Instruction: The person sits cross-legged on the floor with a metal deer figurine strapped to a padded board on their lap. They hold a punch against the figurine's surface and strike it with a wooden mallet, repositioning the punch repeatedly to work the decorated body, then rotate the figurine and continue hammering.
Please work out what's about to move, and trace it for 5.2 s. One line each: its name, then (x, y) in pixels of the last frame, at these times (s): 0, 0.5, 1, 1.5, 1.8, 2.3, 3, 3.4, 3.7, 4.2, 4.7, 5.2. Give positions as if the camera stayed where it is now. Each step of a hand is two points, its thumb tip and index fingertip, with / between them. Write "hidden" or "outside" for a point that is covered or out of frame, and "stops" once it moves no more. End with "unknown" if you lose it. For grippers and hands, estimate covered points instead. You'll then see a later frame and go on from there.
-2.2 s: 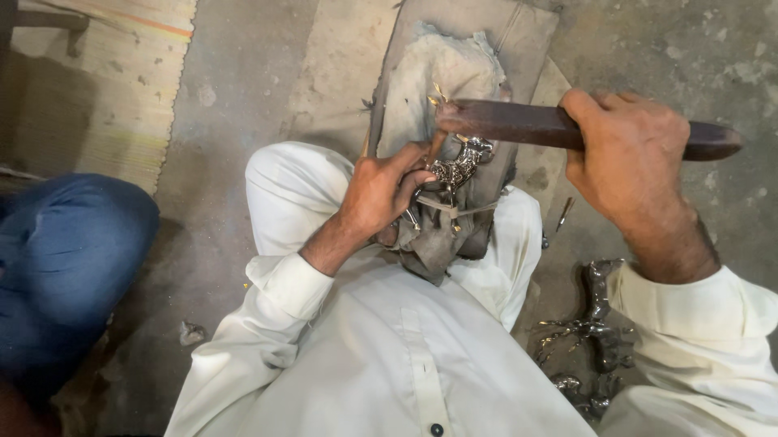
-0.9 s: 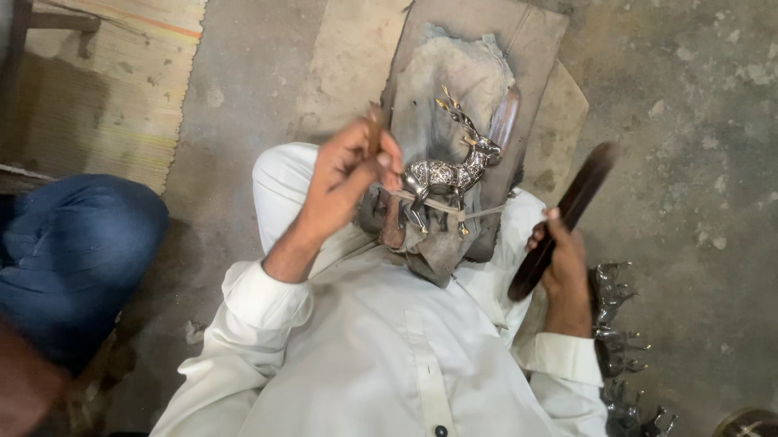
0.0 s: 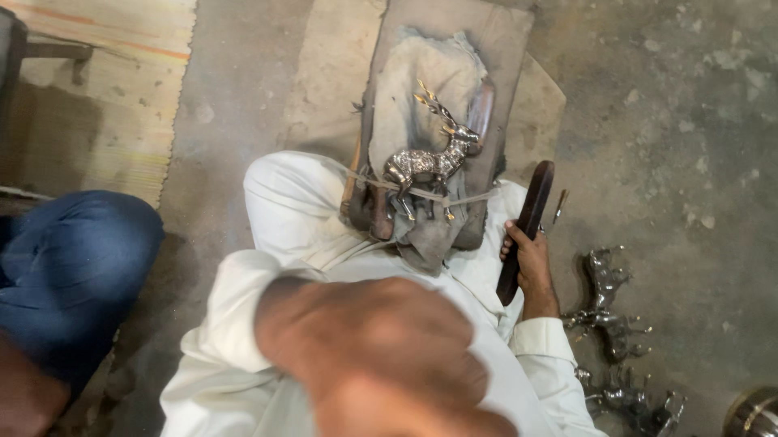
dark wooden bar mallet: (526, 232) (527, 232) (530, 232) (527, 234) (526, 235) (526, 230) (590, 151) (602, 137) (600, 152) (605, 143) (605, 133) (572, 155)
small brown punch: (428, 247) (494, 357) (454, 376) (412, 215) (398, 163) (445, 139) (461, 158) (462, 152) (465, 153) (466, 154) (462, 149) (457, 155)
left hand: outside/(427, 416) outside outside (384, 193)/(385, 157) (394, 167)/(400, 157) (447, 171)/(445, 149) (450, 177)/(449, 157) (458, 176)/(450, 155) (458, 174)/(456, 153) (461, 177)/(457, 156) (462, 177)/(454, 153) (449, 175)/(449, 150)
right hand: (501, 207)/(503, 211) (502, 207)/(505, 211) (506, 212)/(509, 214) (503, 210)/(504, 212) (502, 209)/(503, 212) (505, 220)/(502, 209) (578, 164)/(579, 139) (591, 159)/(601, 143) (591, 163)/(596, 141) (595, 157)/(602, 135) (595, 150)/(598, 126) (549, 169)/(571, 140)

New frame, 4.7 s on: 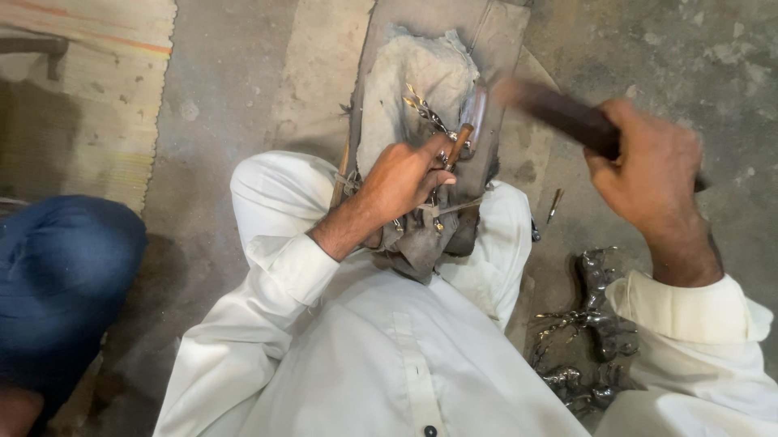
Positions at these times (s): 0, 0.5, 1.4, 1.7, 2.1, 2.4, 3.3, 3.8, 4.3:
dark wooden bar mallet: (602, 134) (568, 157) (591, 170) (590, 165) (594, 170) (589, 167) (594, 177) (592, 179) (599, 176)
small brown punch: (456, 149) (451, 155) (452, 162) (455, 161) (452, 164) (449, 162) (446, 172) stops
left hand: (456, 178)/(448, 154) (442, 175)/(442, 151) (439, 179)/(447, 152) (429, 180)/(449, 155) (421, 182)/(448, 154) stops
right hand: (591, 151)/(595, 126) (545, 170)/(567, 141) (582, 178)/(587, 161) (586, 171)/(595, 160) (587, 174)/(592, 159) (584, 176)/(594, 156) (589, 182)/(590, 168) (593, 186)/(592, 169) (583, 178)/(587, 168)

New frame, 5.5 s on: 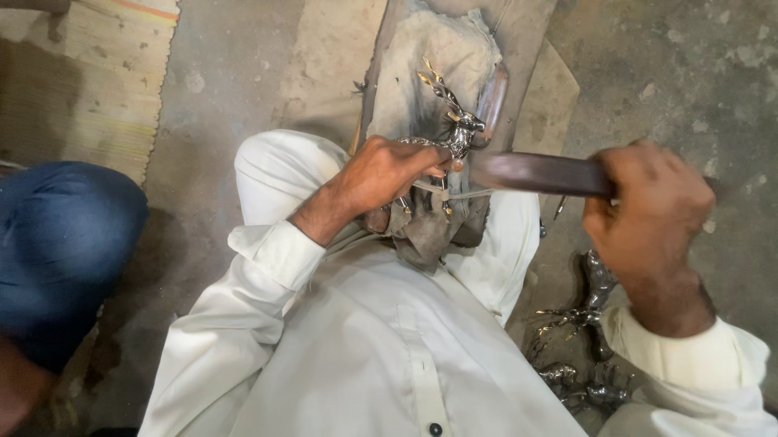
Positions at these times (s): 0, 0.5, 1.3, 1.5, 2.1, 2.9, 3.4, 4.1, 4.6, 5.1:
dark wooden bar mallet: (596, 178) (602, 174) (605, 161) (608, 162) (600, 151) (597, 133) (581, 129) (554, 150) (610, 124) (609, 140)
small brown punch: (446, 166) (442, 164) (441, 160) (440, 154) (438, 146) (439, 142) (435, 142) (446, 123) (467, 137) (475, 138)
left hand: (422, 170)/(447, 154) (416, 170)/(445, 152) (410, 170)/(442, 148) (412, 169)/(439, 147) (423, 161)/(426, 146) (433, 164)/(421, 148) (430, 165)/(420, 149) (444, 158)/(448, 127) (455, 159)/(458, 131) (453, 158)/(466, 133)
right hand: (600, 179)/(604, 170) (595, 178)/(596, 159) (597, 165)/(597, 151) (603, 168)/(600, 149) (587, 154)/(588, 130) (586, 136)/(590, 119) (572, 135)/(587, 118) (536, 169)/(559, 156) (578, 147)/(597, 131) (589, 157)/(609, 143)

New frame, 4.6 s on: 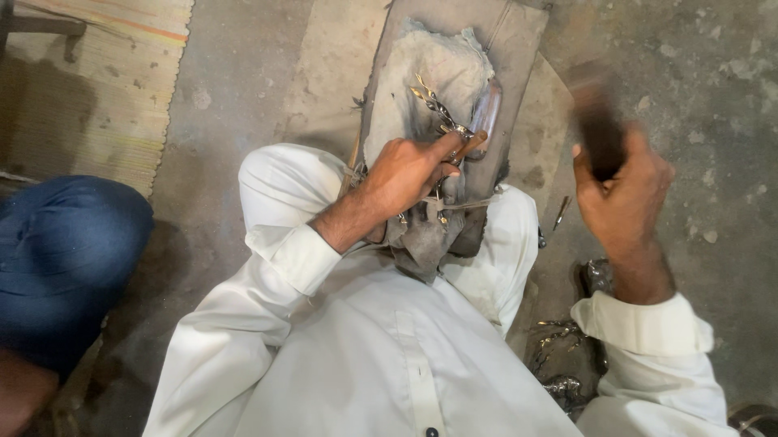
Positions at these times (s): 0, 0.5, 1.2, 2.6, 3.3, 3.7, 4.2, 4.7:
dark wooden bar mallet: (604, 136) (605, 151) (597, 155) (585, 176) (599, 167) (584, 175) (581, 170) (571, 161)
small brown punch: (464, 149) (473, 150) (474, 152) (460, 156) (447, 162) (443, 164) (442, 158) (439, 144)
left hand: (453, 171)/(456, 143) (451, 170)/(463, 145) (450, 171)/(463, 148) (437, 173)/(450, 148) (419, 173)/(448, 151) (416, 172)/(445, 151) (408, 172)/(437, 147) (423, 170)/(428, 145)
right hand: (574, 158)/(592, 142) (585, 168)/(604, 154) (585, 174)/(601, 164) (576, 184)/(590, 168) (578, 180)/(588, 165) (580, 185)/(586, 169) (576, 181)/(582, 166) (564, 169)/(572, 152)

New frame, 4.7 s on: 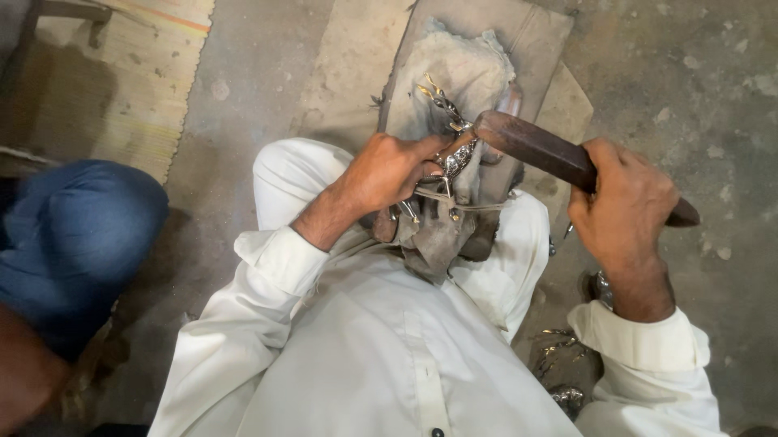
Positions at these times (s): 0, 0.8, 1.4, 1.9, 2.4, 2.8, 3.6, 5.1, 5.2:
dark wooden bar mallet: (587, 170) (513, 186) (542, 82) (550, 64) (553, 84) (558, 103) (561, 116) (555, 124) (545, 124)
small brown punch: (453, 146) (391, 107) (415, 120) (412, 119) (410, 123) (417, 134) (419, 141) (395, 139) (394, 135)
left hand: (436, 172)/(443, 147) (404, 142)/(404, 113) (415, 148)/(413, 125) (418, 149)/(409, 125) (418, 153)/(408, 127) (419, 157)/(408, 135) (422, 162)/(412, 140) (416, 161)/(399, 143) (416, 159)/(396, 145)
right hand: (579, 178)/(588, 161) (498, 215)/(500, 194) (543, 106)/(540, 74) (543, 110)/(546, 75) (547, 109)/(551, 78) (547, 118)/(546, 90) (552, 123)/(558, 99) (548, 134)/(547, 112) (536, 141)/(547, 121)

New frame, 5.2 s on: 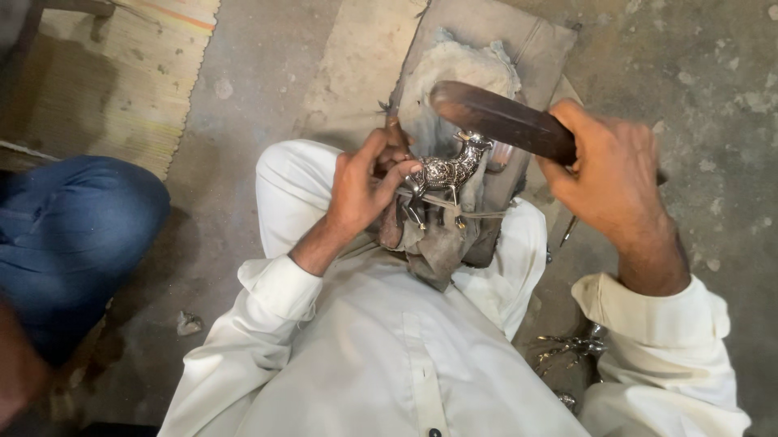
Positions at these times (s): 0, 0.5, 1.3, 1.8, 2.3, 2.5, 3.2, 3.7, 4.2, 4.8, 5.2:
dark wooden bar mallet: (547, 135) (546, 162) (583, 153) (602, 151) (596, 166) (595, 168) (588, 175) (599, 179) (626, 180) (586, 225) hidden
small brown punch: (397, 140) (461, 152) (464, 155) (467, 156) (469, 158) (470, 158) (473, 165) (471, 169) (475, 171) (371, 123) (356, 173)
left hand: (418, 165)/(399, 150) (455, 175)/(449, 151) (450, 174)/(451, 153) (442, 176)/(462, 146) (437, 174)/(458, 153) (441, 175)/(459, 152) (442, 177)/(467, 156) (435, 179)/(465, 162) (437, 182)/(469, 164) (375, 154)/(374, 139) (360, 184)/(366, 174)
right hand: (538, 151)/(549, 132) (525, 177)/(550, 166) (580, 162)/(584, 148) (578, 160)/(603, 148) (586, 168)/(591, 159) (586, 171)/(595, 160) (580, 180)/(593, 166) (584, 184)/(597, 179) (588, 183)/(600, 182) (554, 216)/(569, 214) (546, 261)/(560, 263)

